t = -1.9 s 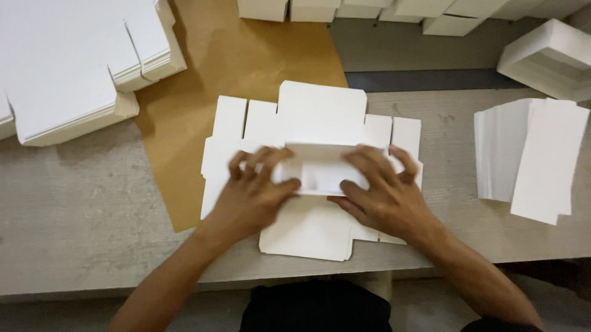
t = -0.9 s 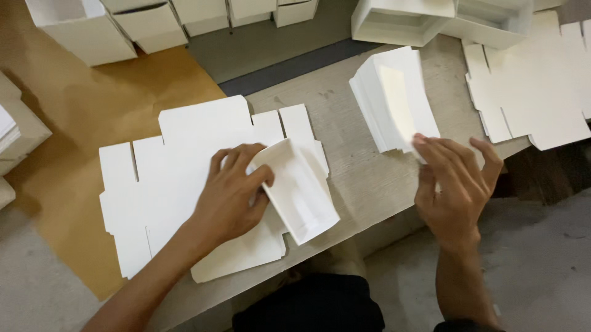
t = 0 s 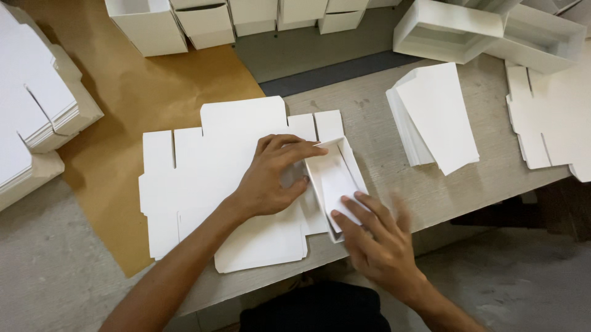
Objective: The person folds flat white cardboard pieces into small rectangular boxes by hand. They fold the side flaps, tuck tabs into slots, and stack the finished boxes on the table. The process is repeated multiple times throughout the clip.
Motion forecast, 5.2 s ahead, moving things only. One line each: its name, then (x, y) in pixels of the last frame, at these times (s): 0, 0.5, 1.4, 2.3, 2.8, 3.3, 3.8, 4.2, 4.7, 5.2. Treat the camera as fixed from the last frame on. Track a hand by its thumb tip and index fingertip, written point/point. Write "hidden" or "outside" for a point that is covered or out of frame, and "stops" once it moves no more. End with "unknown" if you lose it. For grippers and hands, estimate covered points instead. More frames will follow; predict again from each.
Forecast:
small open white cardboard box: (336, 188) (341, 192) (326, 192) outside stops
white rectangular insert card: (336, 184) (338, 188) (328, 195) hidden hidden hidden hidden hidden hidden hidden
white die-cut cardboard box blank: (235, 180) (235, 180) (235, 180) (237, 182) (239, 185) (243, 180) (250, 181) (254, 181) (249, 171) (252, 172)
left hand: (303, 182)/(325, 154) (314, 177)/(308, 165) (314, 172)/(320, 147) (267, 277)/(278, 206) (268, 272)/(261, 230) (274, 247)/(255, 245) (242, 292)/(229, 208) (224, 232)/(237, 211) (227, 191)/(212, 147) (231, 197)/(225, 186)
right hand: (346, 227)/(334, 214) (340, 245)/(332, 223) (345, 242)/(330, 243) outside (119, 63)/(66, 1) (297, 241)/(282, 215) (326, 209)/(280, 187) (319, 219)/(288, 201) (272, 182)/(288, 131) (232, 213)/(231, 174)

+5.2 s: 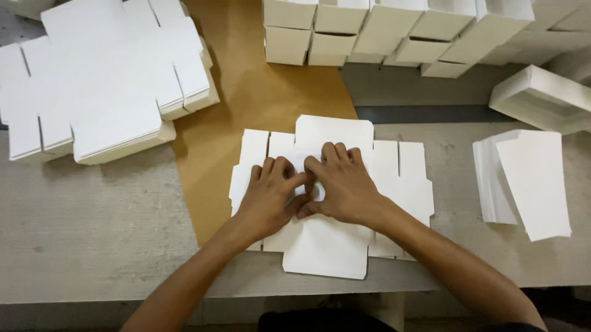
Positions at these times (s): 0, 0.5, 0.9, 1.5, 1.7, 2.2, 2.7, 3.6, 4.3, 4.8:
left hand: (306, 202)/(304, 189) (314, 206)/(305, 193) (316, 218)/(311, 181) (309, 211)/(305, 204) (296, 231)/(307, 226) (313, 225)/(297, 209) (309, 221)/(306, 182) (314, 218)/(318, 199) (314, 230)/(318, 214) (313, 225)/(314, 213)
right hand: (304, 217)/(314, 181) (357, 214)/(364, 180) (356, 212)/(364, 178) (371, 210)/(365, 202) (387, 232)/(363, 226) (359, 225)/(373, 216) (307, 243)/(309, 182) (354, 234)/(347, 194) (358, 237)/(344, 209) (373, 241)/(374, 211)

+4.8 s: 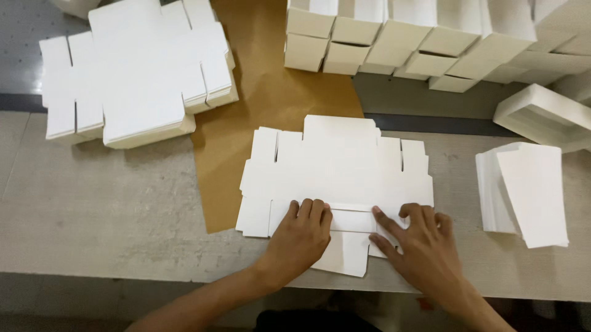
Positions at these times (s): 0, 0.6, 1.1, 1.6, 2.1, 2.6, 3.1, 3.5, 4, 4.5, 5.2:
white die-cut cardboard box blank: (337, 183) (360, 215) (347, 208) (342, 185) (340, 184) (339, 183) (337, 183) (345, 178) (345, 179) (344, 184) (343, 183)
left hand: (319, 218)/(321, 207) (299, 218)/(320, 244) outside/(354, 257) (323, 226)/(339, 185) (321, 222)/(326, 184) (322, 223)/(331, 188) (329, 262)/(317, 257) (327, 238)/(330, 207) (326, 238)/(331, 215) (322, 238)/(327, 231) (340, 264)/(328, 234)
right hand: (375, 239)/(378, 211) (434, 245)/(438, 236) (379, 315)/(360, 263) (362, 224)/(363, 192) (324, 246)/(332, 179) (358, 250)/(370, 180) (359, 257)/(356, 250) (331, 254)/(337, 197) (347, 250)/(347, 207) (352, 251)/(347, 229) (365, 256)/(370, 228)

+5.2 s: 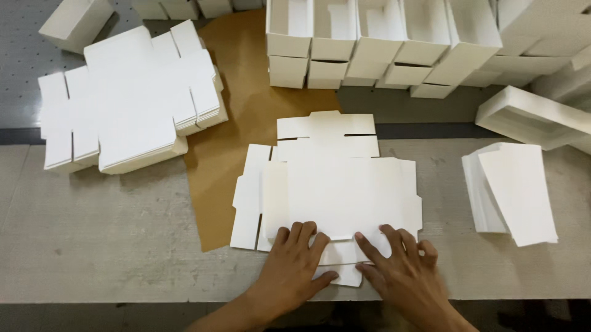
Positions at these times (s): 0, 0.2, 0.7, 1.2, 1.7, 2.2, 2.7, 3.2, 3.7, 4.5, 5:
white die-cut cardboard box blank: (332, 194) (331, 193) (358, 229) (322, 226) (320, 226) (324, 216) (322, 214) (320, 215) (322, 203) (330, 202) (328, 199)
left hand: (336, 274)/(321, 245) (307, 269)/(327, 260) (251, 229)/(264, 218) outside/(318, 256) (275, 279)/(304, 238) (300, 244)/(301, 199) (300, 234)/(306, 208) (300, 238)/(302, 190) (305, 228)/(313, 205) (294, 251)/(320, 204) (308, 240)/(303, 189)
right hand: (360, 264)/(362, 236) (374, 304)/(379, 228) (401, 263)/(384, 248) (373, 295)/(334, 256) (382, 266)/(353, 245) (358, 245)/(358, 228) (327, 236)/(340, 183) (320, 253)/(322, 184) (355, 236)/(352, 209) (346, 246)/(343, 214) (307, 255)/(310, 188)

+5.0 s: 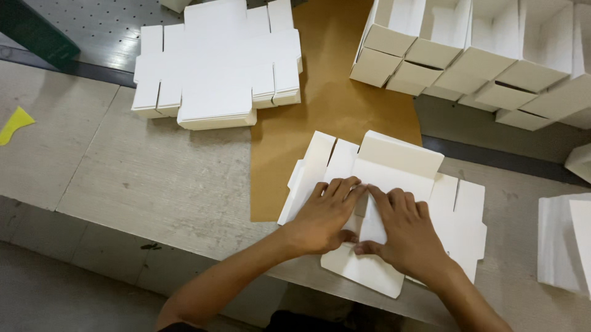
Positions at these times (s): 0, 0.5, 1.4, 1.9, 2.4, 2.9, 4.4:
white die-cut cardboard box blank: (386, 203) (384, 209) (388, 207) (385, 208) (401, 233) (388, 210) (406, 179)
left hand: (354, 237)/(363, 186) (355, 241)/(376, 218) (364, 242)/(374, 225) (386, 258)/(382, 224) (343, 215)/(350, 236) (373, 331)/(392, 249) (373, 216)/(376, 213)
right hand: (350, 251)/(369, 188) (404, 264)/(391, 222) (393, 262)/(385, 226) (415, 277)/(425, 243) (473, 283)/(468, 276) (411, 320)/(395, 270) (406, 238)/(410, 207)

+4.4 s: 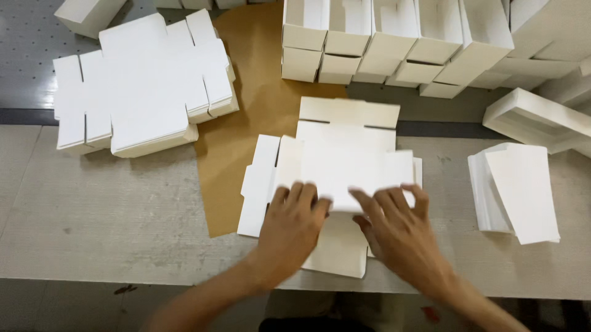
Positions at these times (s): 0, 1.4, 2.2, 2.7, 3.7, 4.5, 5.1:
white die-cut cardboard box blank: (345, 166) (343, 179) (346, 186) (346, 185) (343, 173) (350, 182) (344, 181)
left hand: (321, 207)/(324, 204) (331, 236)/(329, 218) (329, 238)/(330, 228) (326, 240)/(328, 228) (262, 131)/(245, 118) (332, 208)/(331, 169) (304, 172)/(304, 179)
right hand: (359, 221)/(353, 191) (352, 248)/(350, 213) (362, 251)/(340, 226) (361, 253)/(360, 228) (361, 215)/(353, 217) (390, 201)/(374, 202) (379, 184)/(376, 192)

